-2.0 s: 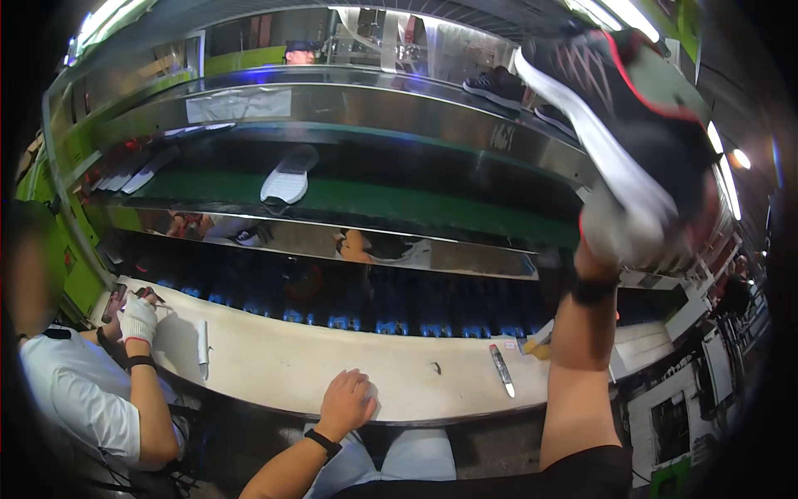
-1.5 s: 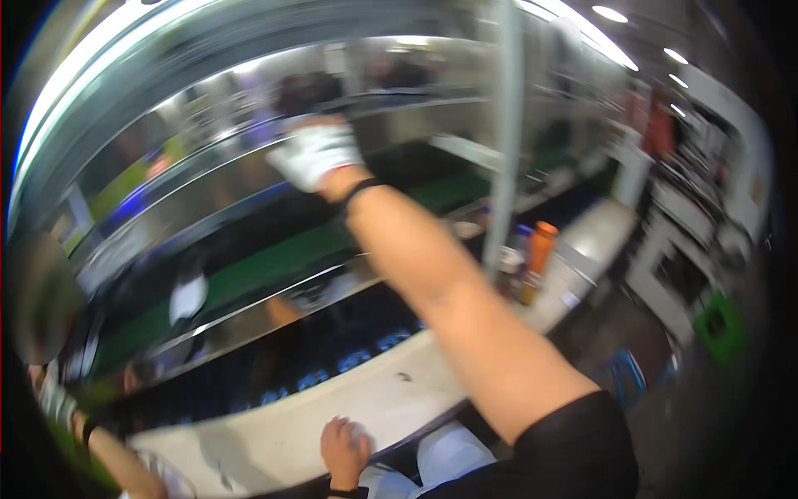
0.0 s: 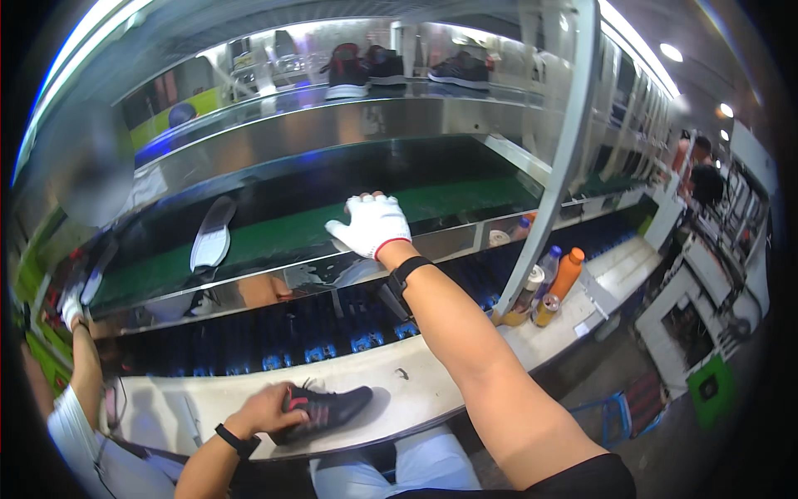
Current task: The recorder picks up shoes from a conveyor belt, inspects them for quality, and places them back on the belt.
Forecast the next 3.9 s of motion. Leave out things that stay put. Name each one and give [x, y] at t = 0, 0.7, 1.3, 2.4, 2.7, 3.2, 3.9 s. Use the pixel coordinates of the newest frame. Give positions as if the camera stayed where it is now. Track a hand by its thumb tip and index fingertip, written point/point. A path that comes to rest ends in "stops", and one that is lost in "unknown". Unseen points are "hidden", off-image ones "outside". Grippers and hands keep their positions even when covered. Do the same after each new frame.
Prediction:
black and red shoe upper: [322, 410] [365, 394] [373, 408] [389, 409] [393, 411] [370, 415] [370, 420]
white and black shoe sole: [213, 235] [213, 235] [215, 241] [424, 390] [420, 372] [419, 445] [382, 453]
left hand: [308, 419]/[293, 388] [377, 412]/[382, 385] [391, 419]/[378, 394] [388, 432]/[389, 411] [400, 431]/[410, 414] [364, 439]/[352, 421] [381, 468]/[354, 459]
right hand: [333, 226]/[355, 211] [228, 264]/[246, 250] [231, 264]/[254, 244] [417, 401]/[423, 375] [409, 388]/[416, 371] [448, 445]/[433, 429] [399, 463]/[407, 445]

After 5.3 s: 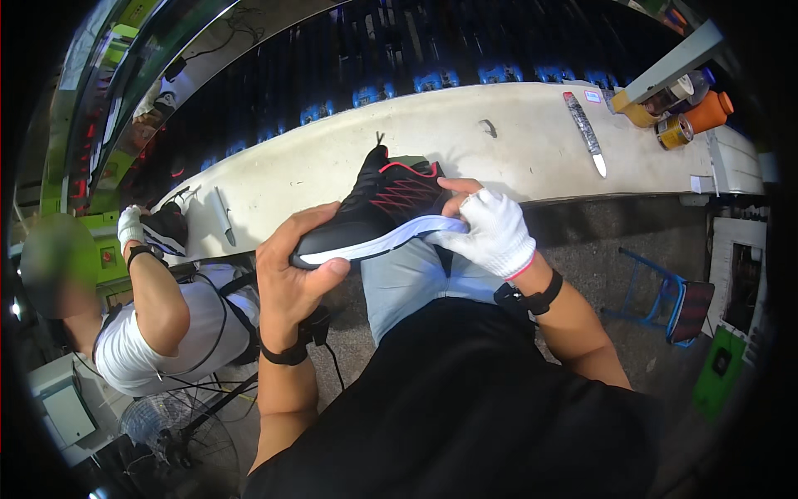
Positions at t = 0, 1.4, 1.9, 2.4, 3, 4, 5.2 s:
black and red shoe upper: [378, 206] [466, 211] [463, 222] [428, 233] [364, 212] [337, 174] [379, 233]
white and black shoe sole: [380, 243] [497, 265] [490, 284] [444, 288] [425, 238] [384, 147] [418, 281]
left hand: [351, 260]/[330, 211] [481, 264]/[449, 259] [491, 315]/[475, 236] [441, 322]/[441, 233] [355, 273]/[307, 224] [351, 196]/[326, 128] [382, 315]/[386, 233]
right hand: [440, 238]/[453, 219] [490, 297]/[526, 214] [491, 312]/[517, 250] [441, 320]/[460, 276] [540, 111]/[507, 113] [360, 116]/[354, 68] [442, 228]/[449, 210]

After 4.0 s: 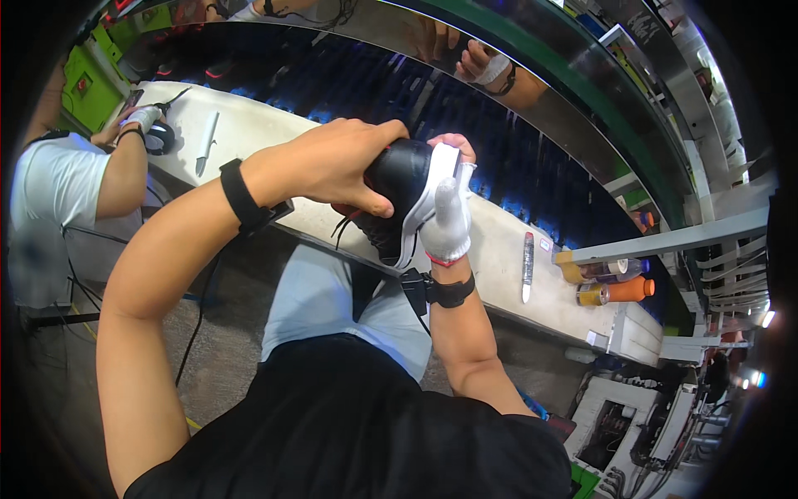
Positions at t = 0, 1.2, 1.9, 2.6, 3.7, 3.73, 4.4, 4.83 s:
black and red shoe upper: [393, 193] [403, 254] [371, 211] [463, 220] [699, 250] [723, 256] outside outside
white and black shoe sole: [428, 200] [398, 305] [356, 246] [430, 260] [641, 235] [673, 232] outside outside
left hand: [380, 215]/[391, 154] [375, 315]/[430, 256] [334, 261]/[356, 197] [426, 286]/[443, 181] [369, 238]/[373, 208] [369, 237]/[372, 207] [361, 234]/[366, 207] [321, 131]/[330, 109]
right hand: [445, 172]/[449, 137] [413, 279]/[433, 268] [372, 250]/[402, 208] [461, 264]/[486, 233] [708, 366]/[719, 228] [718, 376]/[742, 235] [589, 19]/[636, 17] [553, 54]/[576, 62]

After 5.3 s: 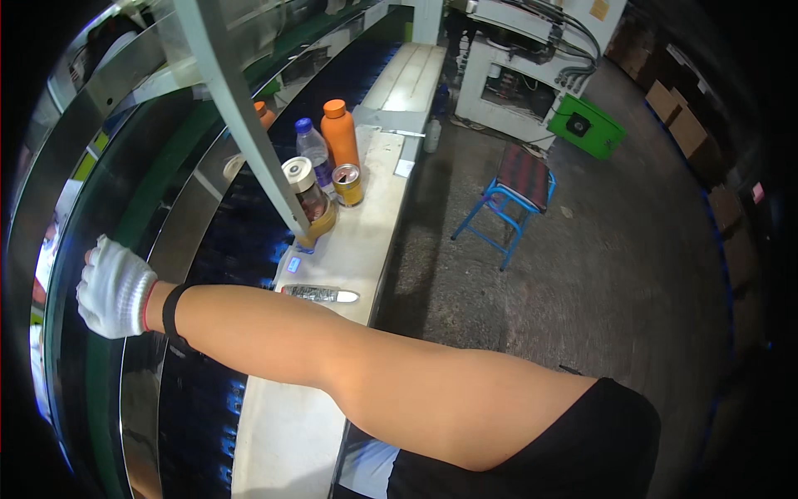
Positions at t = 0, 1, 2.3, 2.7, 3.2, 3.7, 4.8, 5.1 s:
black and red shoe upper: hidden [299, 446] [294, 439] [258, 448] [302, 476] [303, 471] [306, 489] [311, 495]
white and black shoe sole: hidden hidden outside [321, 441] [324, 479] outside outside outside
left hand: outside [307, 469]/[274, 453] [362, 439]/[330, 435] [300, 451]/[278, 447] [331, 479]/[288, 485] [352, 496]/outside outside outside
right hand: [88, 308]/[99, 295] [115, 293]/[120, 261] [160, 440]/[144, 433] [342, 387]/[331, 368] [348, 411]/[322, 395] [366, 475]/[345, 454] [358, 482]/[348, 463] [357, 460]/[343, 449]

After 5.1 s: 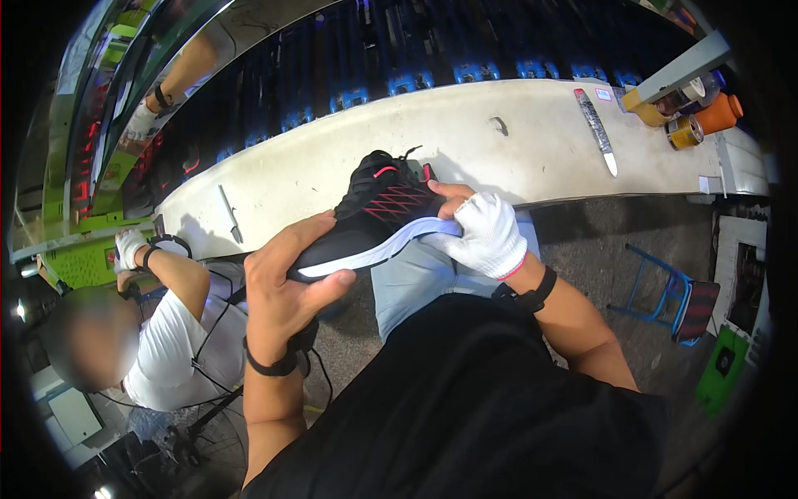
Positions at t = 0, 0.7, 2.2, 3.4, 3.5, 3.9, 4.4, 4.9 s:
black and red shoe upper: [374, 210] [409, 227] [354, 229] [423, 166] [428, 167] [496, 156] [474, 184] [370, 226]
white and black shoe sole: [380, 249] [427, 286] [404, 246] [468, 121] [477, 120] [541, 137] [504, 234] [383, 275]
left hand: [355, 279]/[327, 222] [391, 303]/[375, 230] [356, 268]/[322, 197] [441, 168]/[418, 98] [452, 169]/[430, 98] [490, 183]/[484, 111] [434, 208]/[479, 128] [388, 302]/[361, 213]
right hand: [437, 241]/[447, 220] [448, 259]/[459, 201] [496, 128]/[466, 112] [484, 80]/[452, 44] [508, 86]/[462, 46] [567, 107]/[560, 76] [534, 249]/[559, 183] [410, 254]/[425, 229]

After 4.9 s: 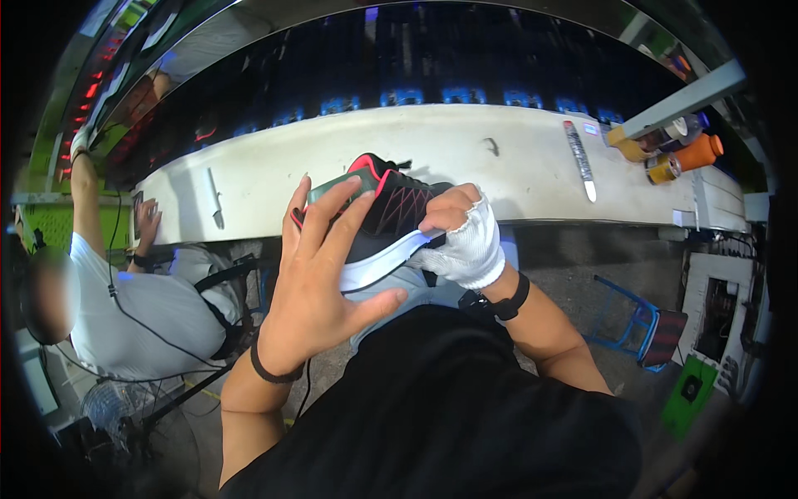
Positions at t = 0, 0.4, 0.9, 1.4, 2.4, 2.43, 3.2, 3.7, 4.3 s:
black and red shoe upper: [380, 212] [361, 213] [382, 203] [498, 190] hidden hidden hidden hidden hidden
white and black shoe sole: [384, 262] [367, 261] [388, 259] [492, 243] hidden hidden hidden hidden hidden
black and red shoe upper: hidden hidden hidden hidden [200, 122] [200, 122] hidden hidden [413, 160]
left hand: [384, 291]/[374, 199] [365, 279]/[345, 211] [407, 282]/[333, 177] [374, 184]/[358, 155] [367, 184]/[356, 162] [367, 184]/[355, 162] [239, 115]/[236, 109] [245, 101]/[229, 84] [374, 156]/[401, 131]
right hand: [404, 250]/[425, 227] [388, 257]/[393, 171] [441, 224]/[454, 161] [542, 263]/[577, 168] unknown

